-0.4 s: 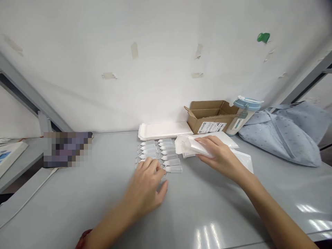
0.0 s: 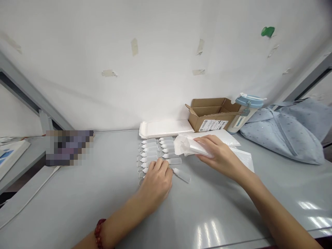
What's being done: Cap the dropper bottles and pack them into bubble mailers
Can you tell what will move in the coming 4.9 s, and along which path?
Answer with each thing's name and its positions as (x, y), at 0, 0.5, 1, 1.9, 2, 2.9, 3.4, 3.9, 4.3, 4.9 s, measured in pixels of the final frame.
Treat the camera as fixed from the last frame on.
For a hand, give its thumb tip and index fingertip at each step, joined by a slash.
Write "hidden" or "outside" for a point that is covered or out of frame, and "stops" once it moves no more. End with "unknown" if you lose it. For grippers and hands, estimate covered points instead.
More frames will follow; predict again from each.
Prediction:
white bubble mailer: (215, 150) (215, 152) (205, 159) (203, 164) (202, 164) (192, 181) (191, 169) (191, 168) (199, 168) (210, 174)
small clear dropper bottle: (181, 176) (181, 169) (169, 158) hidden hidden hidden hidden hidden hidden hidden
left hand: (166, 174)/(167, 179) (164, 169)/(166, 173) (155, 160)/(157, 162) (159, 169)/(172, 164) (157, 164)/(164, 156) (173, 177)/(167, 180) (163, 159)/(168, 158) (162, 158)/(165, 159) (155, 153)/(162, 155) (164, 170)/(177, 162)
right hand: (199, 153)/(194, 142) (199, 155)/(192, 143) (194, 162)/(185, 150) (191, 167)/(179, 155) (191, 167)/(180, 155) (181, 181)/(168, 174) (185, 168)/(175, 155) (192, 165)/(180, 152) (190, 169)/(174, 159) (192, 170)/(180, 164)

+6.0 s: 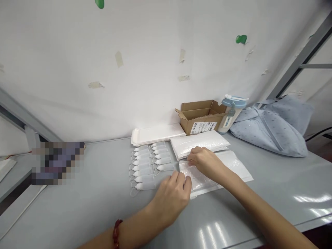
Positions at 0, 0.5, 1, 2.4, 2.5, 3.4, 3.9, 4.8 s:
white bubble mailer: (216, 172) (215, 171) (212, 167) (203, 183) stops
white bubble mailer: (158, 133) (158, 133) (158, 133) (162, 139) (172, 152) (193, 175) (210, 155) (203, 159)
small clear dropper bottle: (165, 167) (165, 167) (165, 167) (165, 167) (166, 167) (166, 168) (167, 168) (166, 154)
left hand: (188, 187)/(189, 182) (193, 189)/(193, 185) (194, 186)/(193, 184) (154, 147)/(154, 153) (163, 162)/(163, 166) (166, 172)/(163, 180) (157, 169)/(159, 169) (162, 159)/(164, 157)
right hand: (193, 160)/(193, 166) (193, 156)/(189, 161) (203, 166)/(209, 169) (188, 155)/(180, 150) (186, 160)/(174, 151) (183, 186)/(164, 162) (198, 156)/(187, 141) (193, 161)/(181, 147)

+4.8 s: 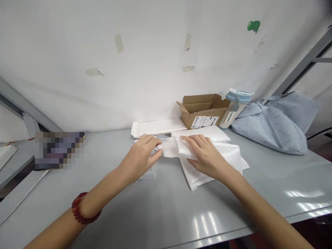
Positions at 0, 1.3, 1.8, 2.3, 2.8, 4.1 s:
white bubble mailer: (203, 151) (203, 154) (203, 148) (207, 147) (200, 152) (184, 170)
small clear dropper bottle: hidden hidden (162, 149) (164, 152) (168, 145) hidden
left hand: (162, 150)/(164, 149) (163, 148)/(166, 150) (155, 148)/(156, 148) (158, 154)/(159, 154) (162, 146)/(166, 144) (165, 169)/(153, 169)
right hand: (192, 153)/(182, 139) (190, 155)/(179, 141) (191, 150)/(185, 134) (193, 149)/(186, 134) (189, 155)/(180, 141) (179, 175)/(166, 164)

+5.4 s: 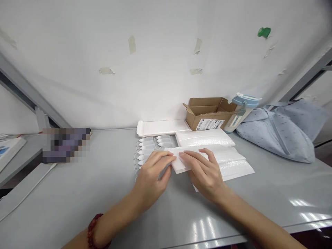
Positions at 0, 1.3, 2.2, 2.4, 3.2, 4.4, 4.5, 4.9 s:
white bubble mailer: (198, 158) (223, 161) (224, 158) (224, 158) (214, 170) stops
white bubble mailer: (163, 128) (163, 128) (165, 126) (165, 126) (177, 137) (206, 149) (209, 148) (217, 145)
left hand: (167, 165)/(179, 159) (198, 161)/(199, 164) (156, 132)/(157, 137) (154, 131)/(156, 135) (166, 151)/(170, 155) (176, 143)/(173, 149) (171, 139)/(169, 144) (157, 143)/(159, 145)
right hand: (193, 161)/(179, 158) (192, 152)/(189, 153) (188, 152)/(188, 153) (188, 152)/(188, 152) (197, 148)/(190, 144) (194, 157)/(189, 143) (197, 153)/(192, 140) (202, 145)/(202, 132)

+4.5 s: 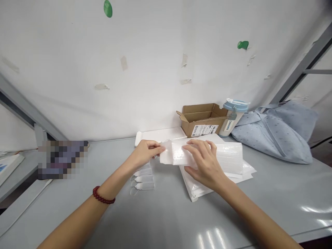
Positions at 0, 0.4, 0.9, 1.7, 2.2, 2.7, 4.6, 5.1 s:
white bubble mailer: (201, 156) (209, 152) (206, 151) (202, 153) (204, 152) (204, 151) (204, 156) (206, 156)
small clear dropper bottle: (161, 153) (161, 153) (163, 155) (169, 148) hidden hidden hidden hidden
left hand: (164, 148)/(163, 154) (152, 153)/(154, 154) (154, 154)/(157, 158) (161, 146)/(168, 144) (155, 150)/(156, 152) (153, 149)/(154, 154) (154, 149)/(158, 150) (155, 147)/(156, 147)
right hand: (190, 161)/(184, 149) (195, 152)/(194, 139) (192, 154)/(190, 142) (190, 156)/(187, 145) (191, 154)/(190, 142) (192, 154)/(190, 141) (189, 159)/(186, 144) (188, 160)/(186, 142)

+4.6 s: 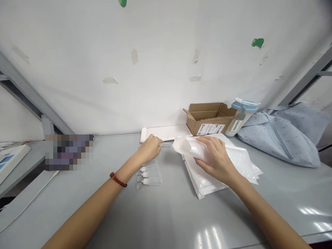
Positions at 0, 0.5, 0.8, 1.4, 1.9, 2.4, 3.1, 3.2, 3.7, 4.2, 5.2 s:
white bubble mailer: (214, 154) (216, 154) (213, 155) (213, 155) (206, 159) (204, 160) (201, 149) (204, 147) (207, 147) (210, 133) (209, 141)
small clear dropper bottle: (165, 145) (166, 141) (178, 148) hidden hidden hidden hidden hidden hidden hidden hidden
left hand: (161, 146)/(164, 146) (162, 143)/(163, 143) (176, 151)/(181, 148) (184, 152)/(187, 155) (184, 158)/(182, 155) (188, 162)/(182, 160) (185, 146)/(185, 146) (186, 144)/(185, 150) (180, 156)/(188, 155) (187, 142)/(186, 142) (168, 136)/(167, 133)
right hand: (197, 156)/(195, 142) (196, 158)/(195, 140) (196, 160)/(193, 143) (196, 160)/(194, 143) (195, 164)/(192, 147) (194, 170)/(189, 152) (205, 155)/(192, 140) (208, 154)/(194, 138) (209, 156)/(189, 146) (207, 144)/(214, 129) (207, 151)/(203, 145)

